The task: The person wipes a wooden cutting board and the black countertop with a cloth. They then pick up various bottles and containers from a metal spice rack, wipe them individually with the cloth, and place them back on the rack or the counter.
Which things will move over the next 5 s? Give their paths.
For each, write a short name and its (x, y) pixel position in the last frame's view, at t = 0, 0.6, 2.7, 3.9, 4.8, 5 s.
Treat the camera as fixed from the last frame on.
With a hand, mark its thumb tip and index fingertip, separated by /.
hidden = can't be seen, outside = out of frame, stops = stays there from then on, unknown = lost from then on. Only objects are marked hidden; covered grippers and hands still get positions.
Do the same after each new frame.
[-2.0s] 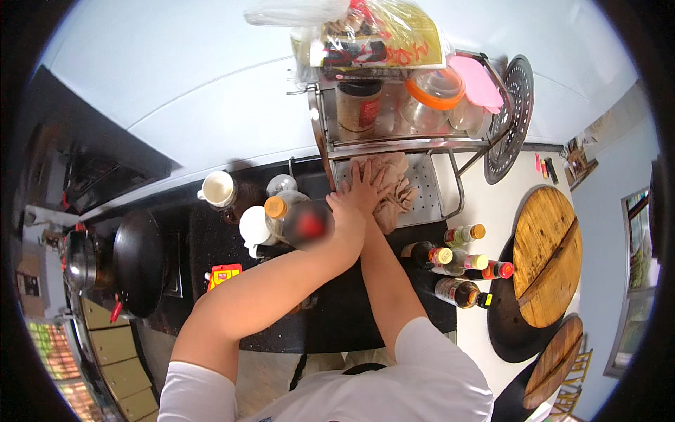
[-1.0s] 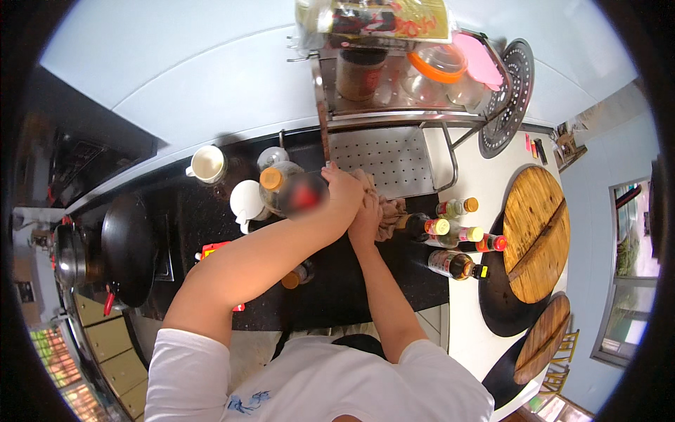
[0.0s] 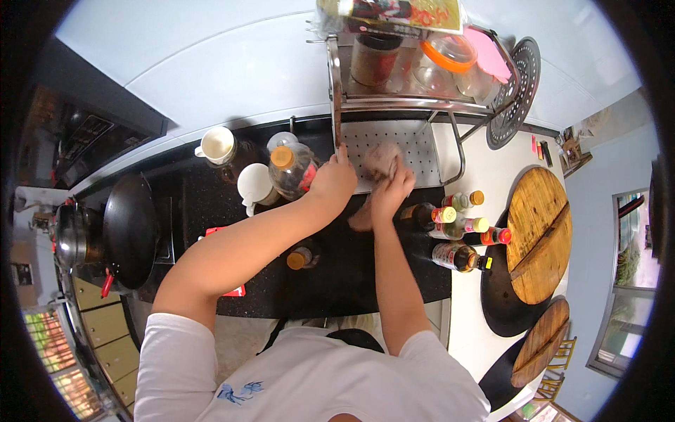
brown cloth: (378, 174) (364, 253) (352, 228) (360, 264) stops
dark bottle with gold cap: hidden (246, 228) (246, 228) (275, 236) (395, 142) (379, 134)
short bottle with orange cap: (303, 256) (303, 256) (303, 256) (331, 248) (418, 149) (410, 145)
left hand: (338, 177)/(340, 163) (356, 191)/(350, 176) (373, 251)/(369, 234) (281, 252)/(268, 235) (399, 151)/(391, 129) (387, 143)/(381, 120)
right hand: (389, 177)/(395, 161) (370, 267)/(365, 259) (456, 153)/(457, 158) (343, 240)/(350, 223) (416, 134)/(419, 124) (413, 132)/(416, 122)

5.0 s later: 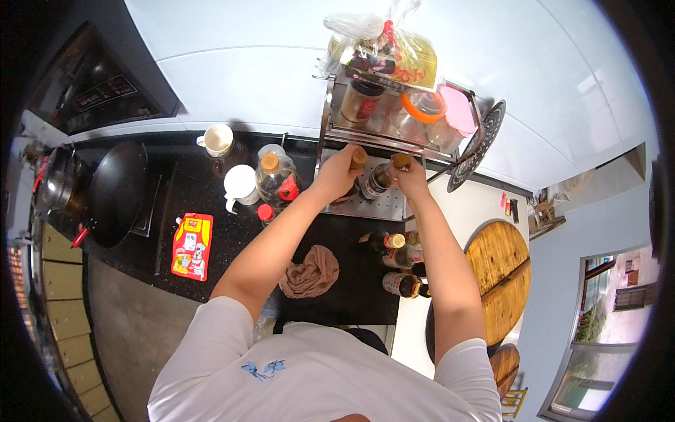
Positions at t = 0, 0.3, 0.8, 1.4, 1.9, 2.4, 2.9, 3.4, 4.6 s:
dark bottle with gold cap: (355, 164) (355, 172) (352, 169) (338, 157) (335, 155) (335, 155) (335, 155) (335, 155) hidden
short bottle with orange cap: (381, 178) (383, 179) (388, 176) (362, 161) stops
clear bottle with red cap: (267, 214) (267, 214) (267, 214) (267, 214) (267, 214) (317, 212) (392, 175) (385, 170) (383, 161)
dark bottle with yellow cap: (381, 242) (381, 242) (381, 242) (381, 242) (381, 242) (381, 242) (387, 244) (365, 203) (346, 167)
left hand: (361, 172)/(360, 152) (362, 200)/(338, 166) (344, 188)/(351, 187) (341, 166)/(333, 158) (300, 254)/(280, 240) (315, 253)/(301, 227) (385, 261)/(380, 227) (373, 222)/(354, 194) (343, 223)/(319, 197)
right hand: (387, 168)/(392, 160) (388, 171)/(395, 157) (382, 191)/(394, 174) (363, 163)/(360, 161) (336, 213)/(336, 191) (332, 199)/(343, 186) (405, 168)/(416, 162) (393, 153)/(405, 142) (342, 185)/(350, 165)

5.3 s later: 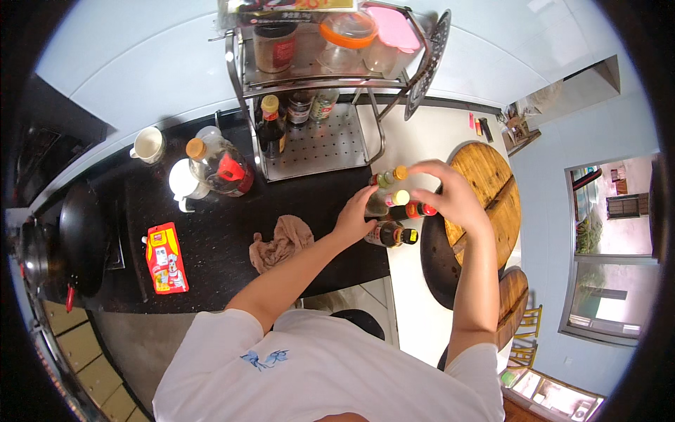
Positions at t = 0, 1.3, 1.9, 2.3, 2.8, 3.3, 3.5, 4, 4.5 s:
clear bottle with pale yellow cap: (384, 202) (358, 107) (351, 106) (351, 109) (351, 112) (353, 105) stops
dark bottle with red cap: (411, 210) (389, 180) (355, 134) (324, 124) (302, 122) (297, 118) stops
bottle with black cap and yellow tag: (389, 234) (389, 234) (389, 234) (389, 234) (389, 234) (389, 234) (389, 234) (383, 231) (328, 134)
left hand: (376, 221)/(375, 188) (361, 120)/(341, 98) (352, 122)/(345, 103) (322, 154)/(326, 154) (301, 145)/(306, 139) (296, 150)/(300, 144) (322, 199)/(319, 188) (382, 242)/(380, 212) (337, 150)/(315, 119)
right hand: (412, 196)/(411, 171) (389, 198)/(391, 175) (363, 135)/(369, 124) (335, 121)/(341, 111) (344, 133)/(347, 128) (344, 137)/(354, 130) (314, 219)/(314, 203) (390, 202)/(409, 186) (373, 183)/(389, 172)

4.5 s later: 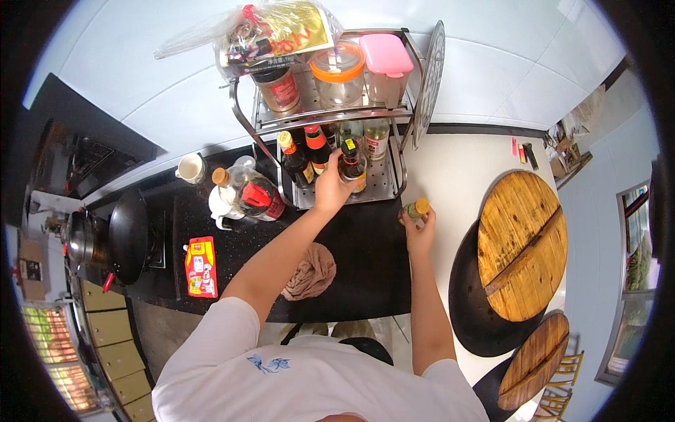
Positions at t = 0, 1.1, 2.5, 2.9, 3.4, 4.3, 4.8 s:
bottle with black cap and yellow tag: (352, 166) (360, 147) (346, 149) stops
small green bottle with gold cap: (415, 211) (389, 171) (390, 163) (390, 166) (385, 153) (366, 153) (366, 153)
red and yellow pouch: (200, 267) (200, 267) (200, 267) (200, 267) (208, 264) (323, 207) (392, 163)
left hand: (364, 181)/(341, 151) (360, 174)/(350, 164) (326, 200)/(302, 179) (253, 257)/(245, 244) (229, 282)/(211, 265) (325, 243)/(328, 229) (385, 188)/(387, 169)
right hand: (405, 216)/(423, 205) (377, 176)/(395, 165) (351, 181)/(368, 164) (377, 182)/(402, 173) (375, 166)/(393, 157) (335, 251)/(347, 223) (385, 206)/(395, 186)

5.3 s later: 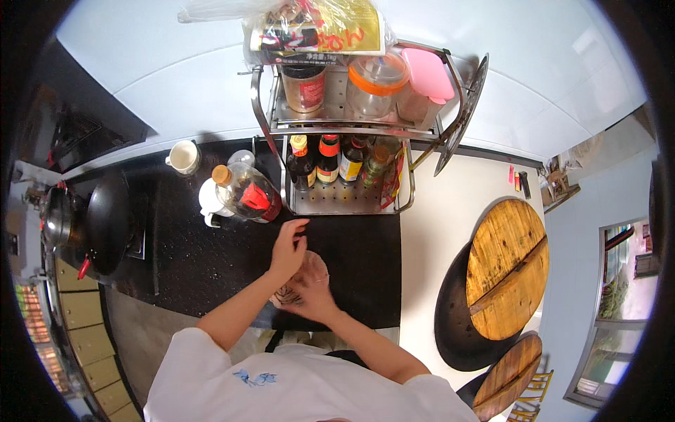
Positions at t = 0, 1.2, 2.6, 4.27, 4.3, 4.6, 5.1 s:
brown cloth: (304, 277) (385, 288) (328, 300) (395, 304) (395, 305) (399, 312) (394, 321)
clear jar with orange lid: (376, 84) (366, 143) (278, 265) (376, 78) stops
container with pink lid: (424, 87) (424, 87) (424, 87) (424, 87) (424, 87) (424, 87) (421, 103)
left hand: (306, 237)/(310, 220) (382, 174)/(343, 116) (297, 299)/(280, 208) (366, 112)/(355, 93) (365, 109)/(359, 95) (380, 113)/(380, 102) (420, 139)/(395, 120)
right hand: (293, 299)/(291, 278) (381, 287)/(406, 261) (344, 290)/(352, 269) (395, 287)/(398, 257) (396, 287)/(398, 258) (402, 290)/(404, 264) (402, 297)/(402, 269)

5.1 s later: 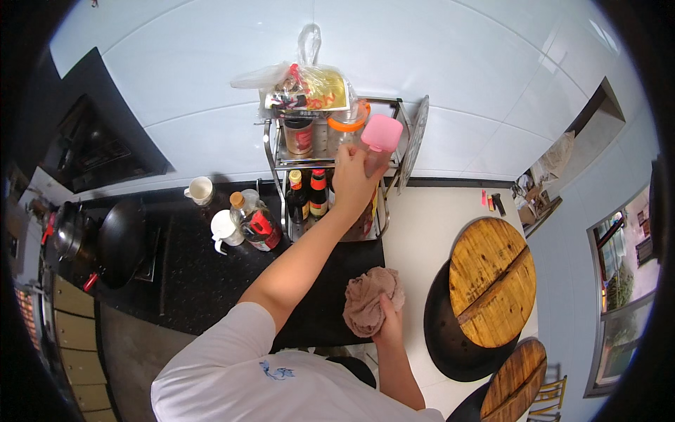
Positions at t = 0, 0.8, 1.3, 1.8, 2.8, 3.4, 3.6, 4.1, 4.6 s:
brown cloth: (371, 301) (352, 204) (363, 267) (344, 277) (364, 294) (350, 284) (353, 281) (387, 219) (372, 278)
container with pink lid: (380, 141) (316, 240) (324, 248) (349, 167) (384, 132) (375, 130) stops
plastic bag with food packet: (305, 89) (305, 89) (305, 89) (305, 89) (305, 89) (304, 88) (310, 88) (315, 133) (338, 239)
left hand: (383, 169)/(363, 157) (322, 257)/(312, 215) (329, 265)/(304, 222) (360, 189)/(335, 153) (393, 159)/(374, 126) (302, 109)/(264, 69) (298, 113)/(285, 81) (290, 170)/(286, 167) (307, 269)/(295, 259)
right hand: (382, 295)/(381, 275) (341, 234)/(344, 217) (388, 232)/(378, 215) (360, 266)/(354, 256) (384, 287)/(375, 273) (369, 275)/(360, 263) (373, 271)/(363, 260) (387, 235)/(410, 211) (388, 261)/(379, 251)

